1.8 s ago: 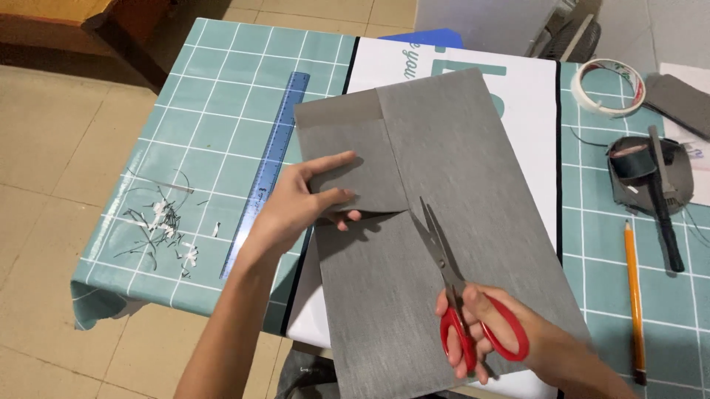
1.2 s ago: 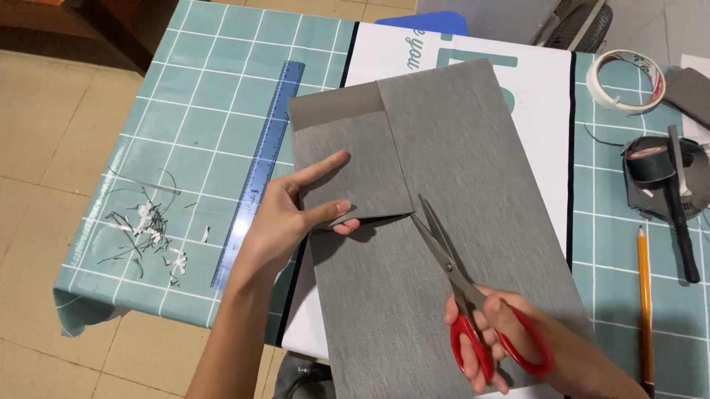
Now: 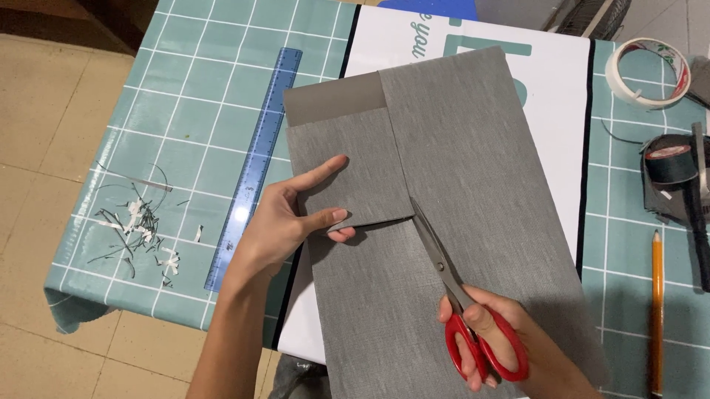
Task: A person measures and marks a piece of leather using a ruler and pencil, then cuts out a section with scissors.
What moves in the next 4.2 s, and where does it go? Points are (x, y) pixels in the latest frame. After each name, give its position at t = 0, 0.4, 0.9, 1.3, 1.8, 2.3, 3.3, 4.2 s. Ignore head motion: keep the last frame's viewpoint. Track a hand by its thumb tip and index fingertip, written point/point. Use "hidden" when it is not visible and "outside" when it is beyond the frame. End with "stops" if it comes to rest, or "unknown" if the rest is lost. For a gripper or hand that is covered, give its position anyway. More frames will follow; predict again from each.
red-handled scissors: (454, 288) (455, 288) (458, 288) (455, 288) (456, 288) (453, 289) (445, 285) (439, 273)
right hand: (462, 301)/(438, 322) (479, 293)/(440, 322) (496, 290)/(440, 323) (486, 293)/(439, 325) (489, 288)/(439, 326) (469, 298)/(437, 322) (445, 303)/(431, 320) (434, 292)/(426, 306)

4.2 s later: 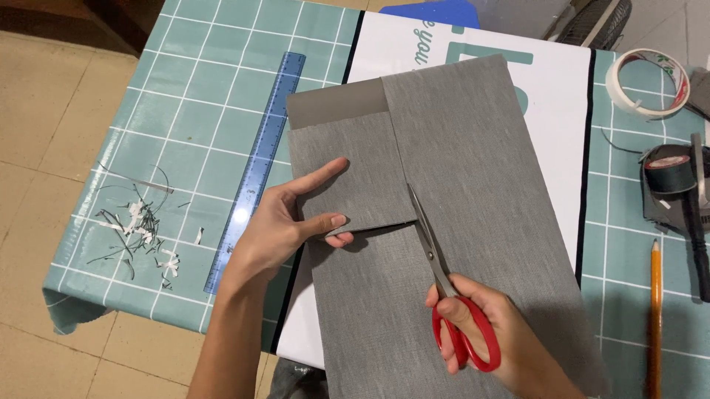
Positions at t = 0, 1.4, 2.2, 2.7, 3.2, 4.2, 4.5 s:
red-handled scissors: (439, 277) (434, 256) (434, 249) (430, 240) (430, 234) (427, 224) (423, 216)
right hand: (434, 296)/(426, 310) (424, 274)/(424, 294) (419, 264)/(419, 284) (417, 250)/(428, 281) (413, 242)/(418, 273) (404, 238)/(426, 264) (406, 224)/(411, 254)

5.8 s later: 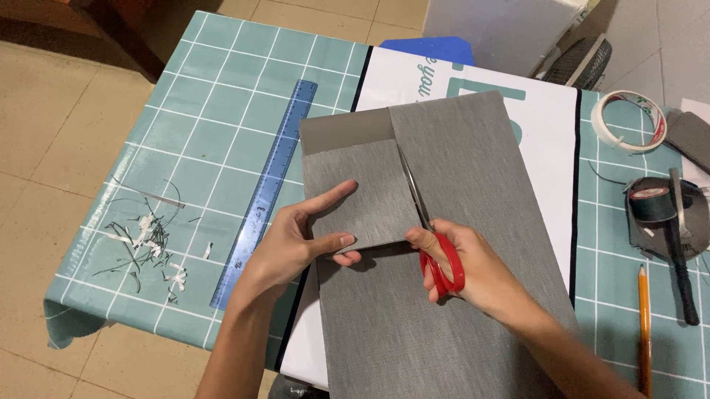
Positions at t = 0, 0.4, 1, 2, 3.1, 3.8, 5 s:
red-handled scissors: (426, 221) (423, 214) (421, 206) (421, 198) (549, 148) outside (664, 210)
small gray leather square: (363, 196) (362, 197) (363, 196) (364, 194) (416, 204) (591, 231) (509, 288)
large folded gray leather sheet: (443, 258) (443, 258) (443, 258) (443, 258) (443, 258) (445, 265) (298, 110)
left hand: (352, 243)/(352, 181) (351, 242)/(353, 181) (353, 241)/(353, 180) (354, 240)/(354, 180) (412, 281)/(395, 173) (432, 157)/(407, 122) (195, 34)/(164, 8)
right hand: (410, 225)/(413, 257) (408, 215)/(411, 252) (405, 206)/(413, 244) (398, 197)/(409, 229) (477, 220)/(506, 177) (655, 256)/(708, 230) (578, 262)/(601, 231)

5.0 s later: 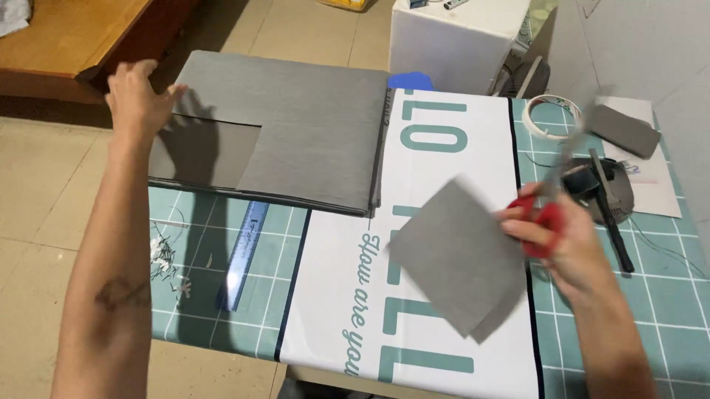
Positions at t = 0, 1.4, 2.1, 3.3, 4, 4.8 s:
red-handled scissors: (559, 172) (514, 211) stops
small gray leather square: (460, 257) (423, 287) (441, 288) (436, 261) (435, 267) (440, 268)
blue transparent ruler: (246, 242) (242, 234) (241, 290) (353, 213) (328, 205) (526, 318)
left hand: (185, 85)/(159, 68) (242, 266)/(218, 243) (243, 356)/(242, 362) (357, 306)/(356, 301) (336, 307)/(336, 305) (400, 345)/(411, 328)
right hand: (507, 225)/(523, 198) (461, 284)/(467, 242) (493, 259)/(485, 270) (447, 333)/(455, 293) (453, 309)/(429, 274) (528, 322)/(635, 262)

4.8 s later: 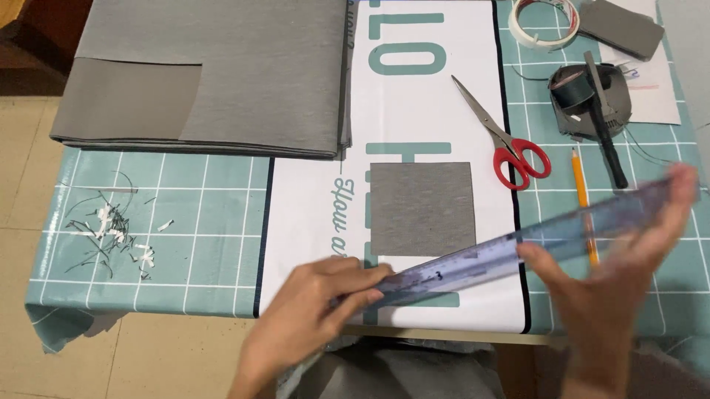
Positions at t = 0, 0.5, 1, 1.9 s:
small gray leather square: (422, 209) (422, 209) (420, 228) (418, 226)
blue transparent ruler: (516, 250) (444, 224) (445, 231) (441, 230)
left hand: (381, 295)/(394, 275) (341, 211)/(381, 194) (431, 337)/(422, 278) (401, 269)/(394, 240)
right hand: (518, 256)/(641, 177) (484, 250)/(484, 222) (481, 244)/(476, 219) (476, 244)/(475, 222)

